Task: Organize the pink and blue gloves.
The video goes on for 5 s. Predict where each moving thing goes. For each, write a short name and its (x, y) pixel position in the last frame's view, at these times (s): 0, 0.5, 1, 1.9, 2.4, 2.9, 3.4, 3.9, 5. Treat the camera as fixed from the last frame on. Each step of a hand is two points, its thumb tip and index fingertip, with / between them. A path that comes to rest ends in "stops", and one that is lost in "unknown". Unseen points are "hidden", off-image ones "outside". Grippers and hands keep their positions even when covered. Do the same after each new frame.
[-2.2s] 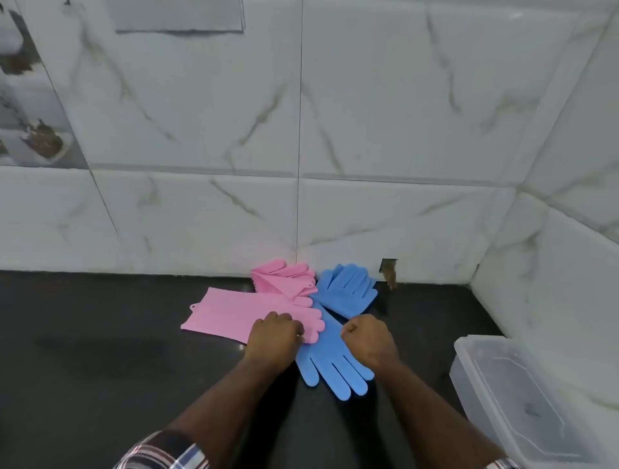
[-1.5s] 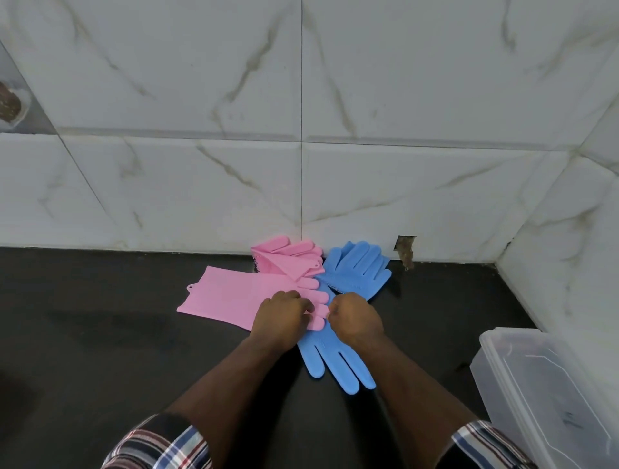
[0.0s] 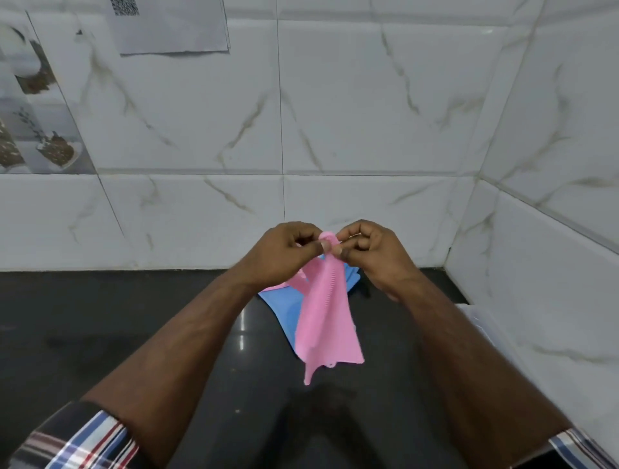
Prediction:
pink rubber glove: (326, 309) (315, 338) (297, 394) (315, 417) (307, 419) stops
blue rubber glove: (285, 305) (285, 305) (285, 305) (285, 305) (285, 305) (314, 302) (314, 275) (318, 304) (344, 272)
left hand: (324, 240)/(325, 253) (265, 267)/(264, 280) (246, 346)/(250, 337) (280, 388)/(287, 391) (307, 361)/(310, 357) (320, 307)/(316, 291) (304, 253)/(310, 256) (299, 260)/(308, 264) (280, 307)/(286, 295)
right hand: (332, 251)/(337, 240) (359, 343)/(360, 345) (356, 371)/(356, 362) (351, 376)/(351, 384) (341, 358)/(355, 355) (328, 293)/(329, 301) (347, 293)/(349, 268) (331, 270)/(329, 267) (332, 293)/(330, 279)

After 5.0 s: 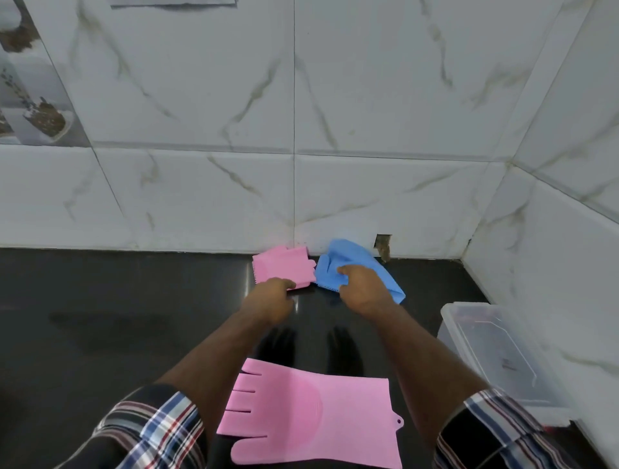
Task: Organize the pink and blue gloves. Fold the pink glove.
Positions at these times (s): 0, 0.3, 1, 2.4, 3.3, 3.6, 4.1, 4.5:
pink rubber glove: (284, 266) (286, 251) (324, 202) (370, 345) (304, 453) (296, 458) (289, 467) (296, 463)
blue rubber glove: (358, 264) (364, 276) stops
left hand: (287, 299)/(294, 285) (300, 304)/(303, 286) (299, 206)/(303, 196) (297, 235)/(300, 244) (227, 383)/(233, 370) (215, 389)/(224, 372) (208, 387)/(219, 373) (222, 383)/(223, 374)
right hand: (344, 286)/(342, 270) (331, 306)/(331, 289) (309, 291)/(323, 265) (368, 295)/(376, 303) (388, 384)/(389, 362) (390, 393)/(382, 370) (382, 399)/(380, 385) (381, 386)/(381, 369)

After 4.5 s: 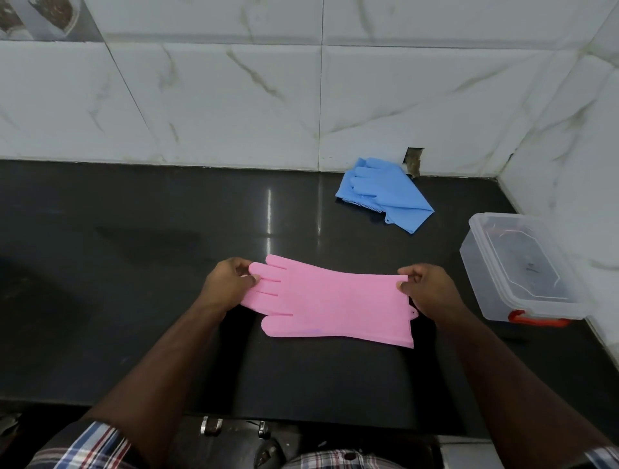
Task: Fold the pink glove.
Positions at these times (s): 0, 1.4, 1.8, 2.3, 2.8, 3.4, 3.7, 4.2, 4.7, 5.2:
pink rubber glove: hidden hidden hidden hidden hidden hidden hidden (335, 282) (305, 282) (320, 270)
pink rubber glove: (329, 304) (334, 282) (332, 281) (332, 281) (343, 284) (344, 284) (343, 282) (329, 280) (290, 277) (294, 295)
left hand: (255, 277)/(255, 270) (310, 283)/(313, 270) (313, 273)/(299, 242) (316, 275)/(300, 241) (343, 288)/(333, 250) (347, 297)/(341, 253) (348, 301)/(339, 253) (283, 280)/(266, 241) (258, 272)/(267, 263) (257, 268)/(268, 255)
right hand: (401, 285)/(402, 272) (372, 287)/(371, 272) (356, 288)/(378, 263) (364, 284)/(381, 261) (398, 267)/(407, 269) (397, 307)/(394, 268) (400, 312)/(399, 260) (383, 291)/(385, 232) (294, 272)/(306, 222) (260, 280)/(267, 264)

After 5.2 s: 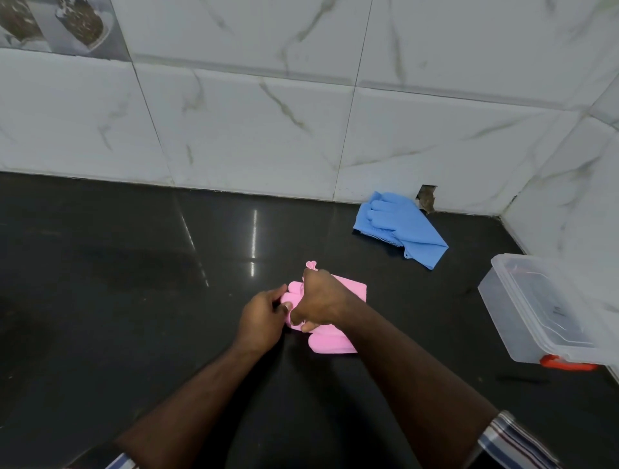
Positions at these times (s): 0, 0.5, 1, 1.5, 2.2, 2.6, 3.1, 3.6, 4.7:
pink rubber glove: (340, 305) (338, 301) (328, 307) (325, 308) (323, 307) (314, 306) (325, 309) (323, 311) (344, 315)
pink rubber glove: (329, 337) (324, 338) (327, 324) (325, 325) (324, 325) (316, 320) (325, 326) (322, 330) (348, 330)
left hand: (285, 305)/(296, 291) (298, 298)/(293, 317) (292, 301)/(280, 318) (286, 301)/(277, 315) (285, 307)/(278, 318) (280, 306)/(279, 283) (321, 304)/(318, 277) (318, 307)/(312, 276) (355, 295)/(354, 260)
right hand: (296, 320)/(302, 303) (291, 323)/(296, 299) (381, 325)/(380, 312) (368, 345)/(357, 320) (346, 307)/(349, 285) (333, 315)/(332, 294) (335, 303)/(339, 280) (333, 310)/(341, 284) (367, 300)/(371, 269)

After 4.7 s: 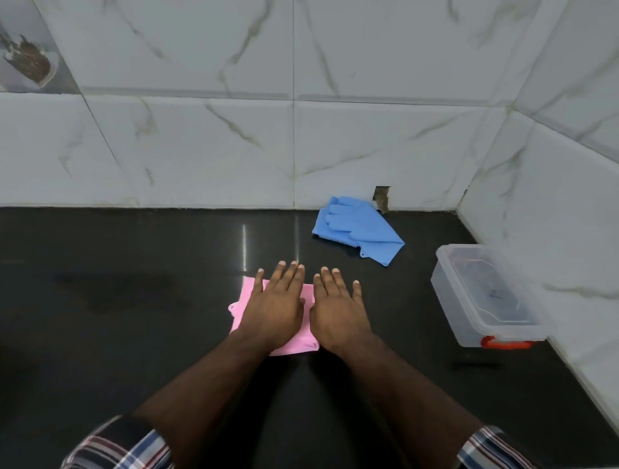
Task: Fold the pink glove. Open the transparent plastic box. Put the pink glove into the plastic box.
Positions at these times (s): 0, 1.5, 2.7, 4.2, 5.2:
pink rubber glove: (290, 315) (271, 309) stops
pink rubber glove: (295, 329) (272, 317) (272, 317) (272, 317) (273, 311)
transparent plastic box with red latches: (486, 301) (363, 298) stops
transparent plastic lid: (493, 290) (360, 287) (357, 284) (426, 290) (433, 290)
left hand: (301, 295)/(299, 262) (330, 276)/(330, 287) (328, 269)/(322, 255) (362, 265)/(371, 253) (324, 346)/(309, 323)
right hand: (312, 299)/(318, 270) (390, 271)/(394, 270) (387, 253)/(382, 263) (465, 310)/(467, 300) (343, 268)/(342, 264)

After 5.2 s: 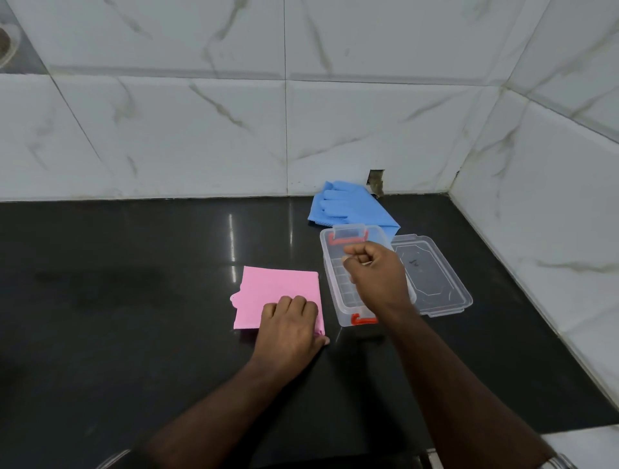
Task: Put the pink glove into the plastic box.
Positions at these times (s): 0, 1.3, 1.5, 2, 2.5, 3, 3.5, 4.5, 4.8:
pink rubber glove: (278, 295) (284, 275) (298, 267) (317, 256) (350, 260) (365, 265) (357, 276) (365, 286) (366, 287)
pink rubber glove: (278, 300) (285, 280) (299, 273) (318, 261) (351, 265) (366, 270) (358, 280) (367, 289) (367, 290)
left hand: (330, 332)/(314, 311) (270, 251)/(280, 252) (267, 216)/(278, 220) (278, 219)/(286, 224) (317, 242)/(312, 223) (340, 252)/(339, 233) (344, 260)/(341, 245) (341, 285)/(345, 268) (343, 279)/(346, 267)
right hand: (347, 253)/(346, 249) (327, 254)/(324, 237) (324, 236)/(336, 207) (336, 231)/(334, 221) (362, 233)/(368, 207) (372, 256)/(375, 221) (365, 261)/(363, 244) (387, 286)/(373, 269) (385, 284)/(371, 270)

